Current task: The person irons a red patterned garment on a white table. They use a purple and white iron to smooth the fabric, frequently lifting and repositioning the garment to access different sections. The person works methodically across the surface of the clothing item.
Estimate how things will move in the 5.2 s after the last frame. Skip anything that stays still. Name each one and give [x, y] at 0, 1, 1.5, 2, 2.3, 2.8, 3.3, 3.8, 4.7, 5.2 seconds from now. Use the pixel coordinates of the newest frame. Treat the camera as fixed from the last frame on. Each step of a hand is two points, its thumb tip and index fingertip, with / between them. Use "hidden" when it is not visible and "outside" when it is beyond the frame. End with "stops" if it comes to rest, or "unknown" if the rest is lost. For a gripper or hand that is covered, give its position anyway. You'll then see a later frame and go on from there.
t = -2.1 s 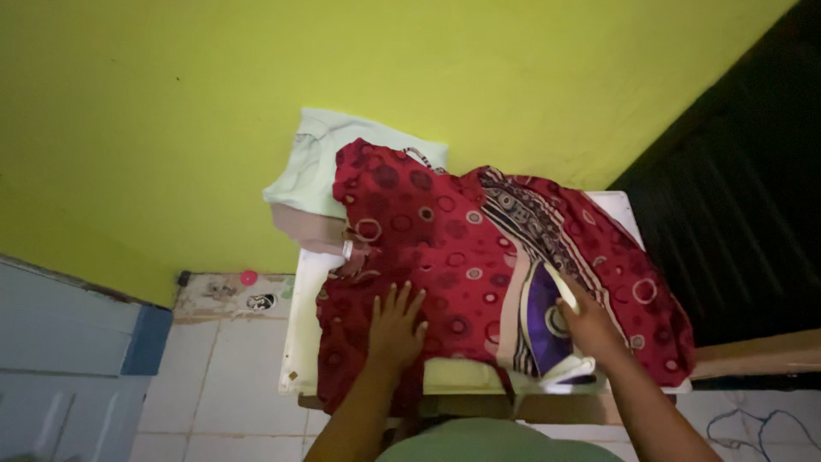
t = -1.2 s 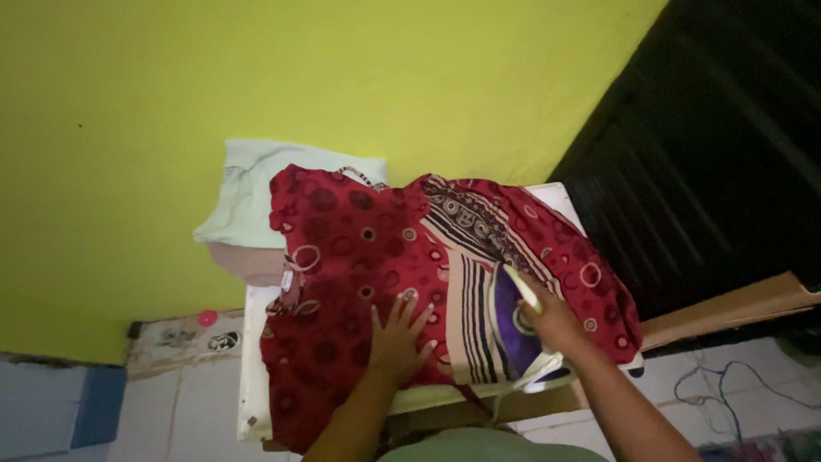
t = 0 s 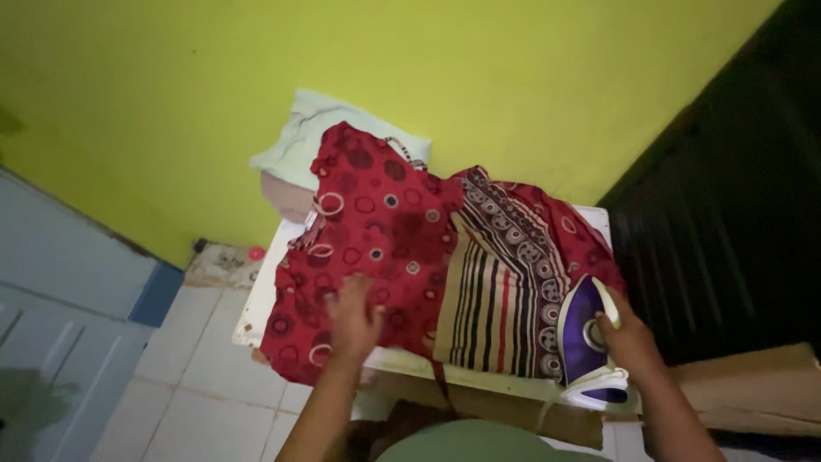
purple and white iron: [590, 340] [591, 355] [600, 351] [614, 299] [655, 294] [686, 294] [690, 273] [659, 273] [651, 285] [652, 284]
red patterned garment: [439, 269] [437, 279] [447, 270] [432, 271] [437, 270] [444, 278] [411, 254] [415, 271] [437, 272] [434, 274]
left hand: [380, 307]/[365, 276] [279, 331]/[291, 327] [424, 355]/[422, 304] [378, 342]/[365, 295] [386, 344]/[369, 292] [571, 406]/[588, 363] [480, 264]/[476, 260] [469, 300]/[463, 290] [548, 337]/[544, 327] [557, 363]/[550, 348]
right hand: [599, 315]/[609, 289] [592, 323]/[604, 294] [595, 318]/[607, 318] [621, 314]/[631, 298] [657, 322]/[674, 311] [675, 338]/[700, 329] [662, 323]/[689, 316] [635, 312]/[660, 309] [631, 318]/[655, 315] [630, 317]/[658, 305]

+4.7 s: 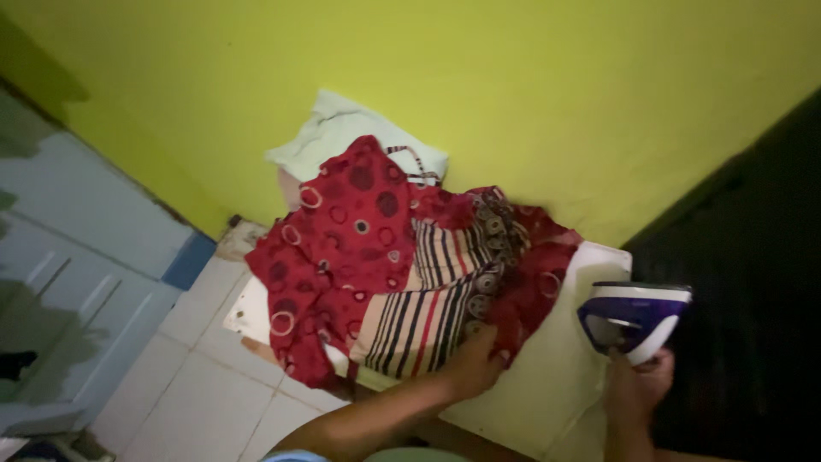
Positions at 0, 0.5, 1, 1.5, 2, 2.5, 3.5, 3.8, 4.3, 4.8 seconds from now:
purple and white iron: [632, 317] [633, 316] [618, 302] stops
red patterned garment: [404, 269] [404, 270] [391, 274] [421, 281] [416, 295] [411, 298] [428, 270] [419, 296] [413, 300] [395, 298]
left hand: [506, 351]/[507, 341] [510, 378]/[509, 363] [486, 404]/[505, 394] [309, 309]/[285, 274] [206, 324]/[225, 314] [179, 322]/[198, 308] [320, 294]/[334, 284] [301, 345]/[303, 335] [285, 319]/[293, 291] [285, 298]/[276, 247]
right hand: [615, 349]/[642, 350] [613, 348]/[646, 340] [523, 371]/[522, 366] [619, 420]/[616, 415] outside outside [538, 385]/[537, 364] [529, 425]/[526, 408] [572, 399]/[586, 386] [516, 326]/[537, 298]

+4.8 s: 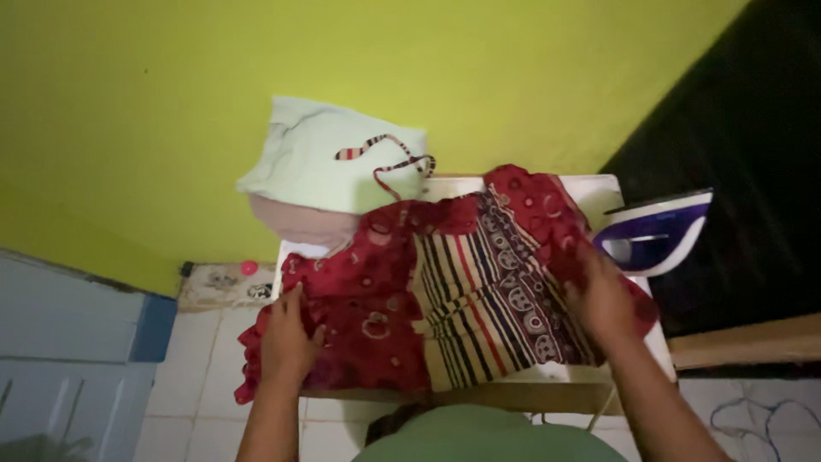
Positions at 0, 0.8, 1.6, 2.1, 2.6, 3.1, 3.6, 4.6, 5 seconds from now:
purple and white iron: [657, 234] [657, 234] [659, 220] [741, 301] [731, 354] [742, 372] [645, 350] [540, 312] [555, 297]
red patterned garment: [443, 295] [458, 283] [447, 285] [445, 286] [440, 274] [470, 257] [465, 276] [457, 277] [457, 277]
left hand: [325, 331]/[297, 282] [263, 294]/[249, 278] [420, 355]/[411, 315] [560, 317]/[548, 279] [577, 253]/[589, 230] [656, 232]/[670, 210] [477, 325]/[449, 290] [432, 325]/[405, 284] [429, 324]/[401, 284]
right hand: [568, 285]/[581, 252] [506, 309]/[507, 297] [661, 235]/[669, 231] [768, 333]/[775, 315] [741, 397]/[765, 379] [752, 416]/[769, 398] [658, 383]/[663, 356] [529, 286]/[525, 254] [545, 272]/[544, 244]

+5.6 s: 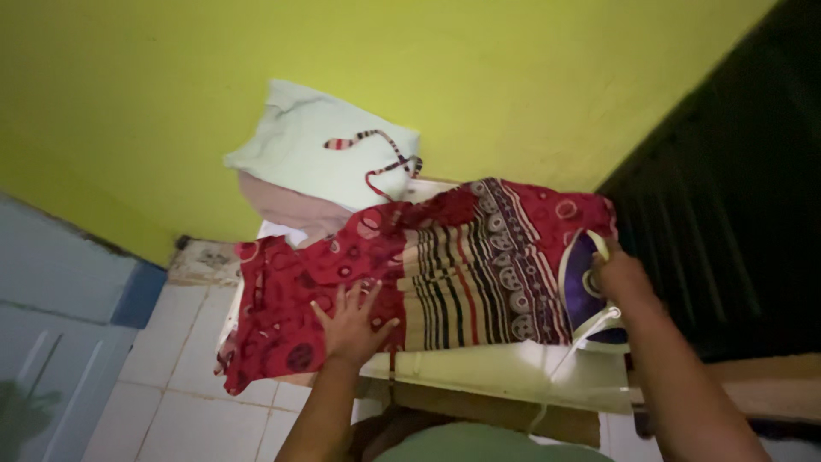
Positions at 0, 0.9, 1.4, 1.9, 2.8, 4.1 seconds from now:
purple and white iron: [591, 291] [364, 321] [340, 327] [352, 325] [402, 323] [492, 339]
red patterned garment: [430, 280] [431, 268] [442, 277] [447, 273] [436, 268] [430, 271]
left hand: [396, 323]/[377, 282] [251, 339]/[244, 321] [250, 329]/[245, 312] [253, 322]/[253, 311] [246, 326]/[251, 316] [353, 361]/[353, 318]
right hand: [595, 256]/[605, 240] [354, 331]/[370, 302] [313, 338]/[334, 314] [334, 340]/[345, 315] [380, 329]/[398, 298] [484, 307]/[499, 311]

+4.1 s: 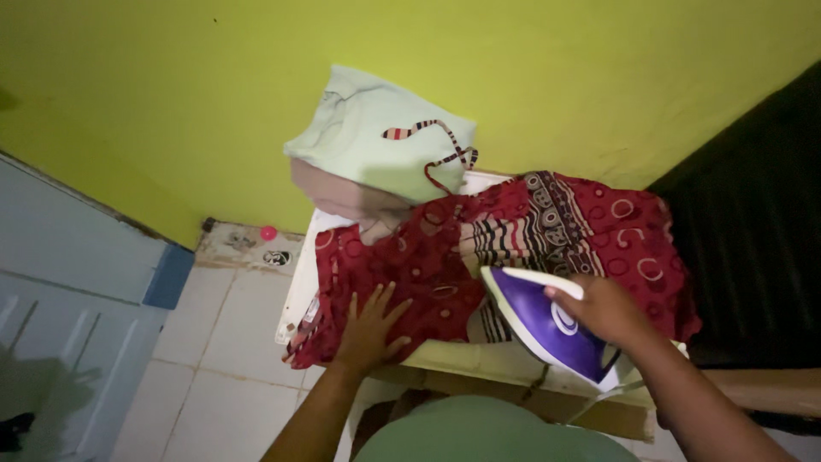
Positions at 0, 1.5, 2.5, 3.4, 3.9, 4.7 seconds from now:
purple and white iron: [554, 325] [554, 316] [577, 298] [615, 306] stops
red patterned garment: [488, 257] [492, 265] [479, 266] [471, 271] [480, 273] [521, 276]
left hand: [407, 341]/[409, 299] [481, 289]/[478, 282] [415, 334]/[388, 305] [330, 292]/[298, 267] [338, 214]/[322, 168] [490, 253]/[494, 260]
right hand: [549, 293]/[559, 299] [577, 266]/[573, 300] [575, 275]/[599, 281] [607, 276]/[637, 292] [604, 281]/[625, 285] [602, 278]/[624, 281]

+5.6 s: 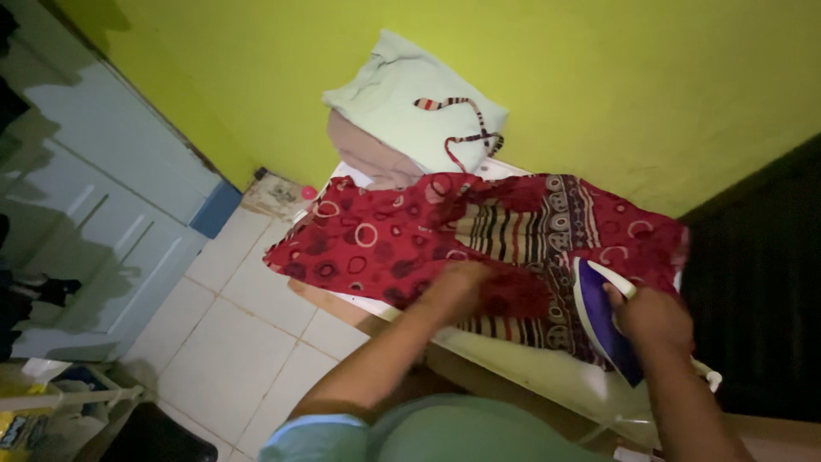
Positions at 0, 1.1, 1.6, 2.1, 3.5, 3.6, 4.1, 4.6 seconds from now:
purple and white iron: [611, 314] [609, 309] [367, 281] [370, 268] [483, 298] [460, 295] [550, 335] [587, 336]
red patterned garment: [488, 250] [446, 260] [449, 251] [458, 253] [474, 255] stops
left hand: [477, 289]/[491, 274] [330, 250]/[329, 246] [293, 268]/[298, 250] [318, 279]/[315, 258] [371, 284]/[367, 253] [397, 289]/[391, 249] [399, 302]/[398, 260] [442, 321]/[449, 282]
right hand: [606, 288]/[635, 305] [606, 283]/[643, 294] [349, 277]/[375, 262] [347, 262]/[367, 248] [471, 278]/[501, 277] [449, 281]/[477, 279] [544, 310]/[574, 320] [586, 323]/[616, 331]

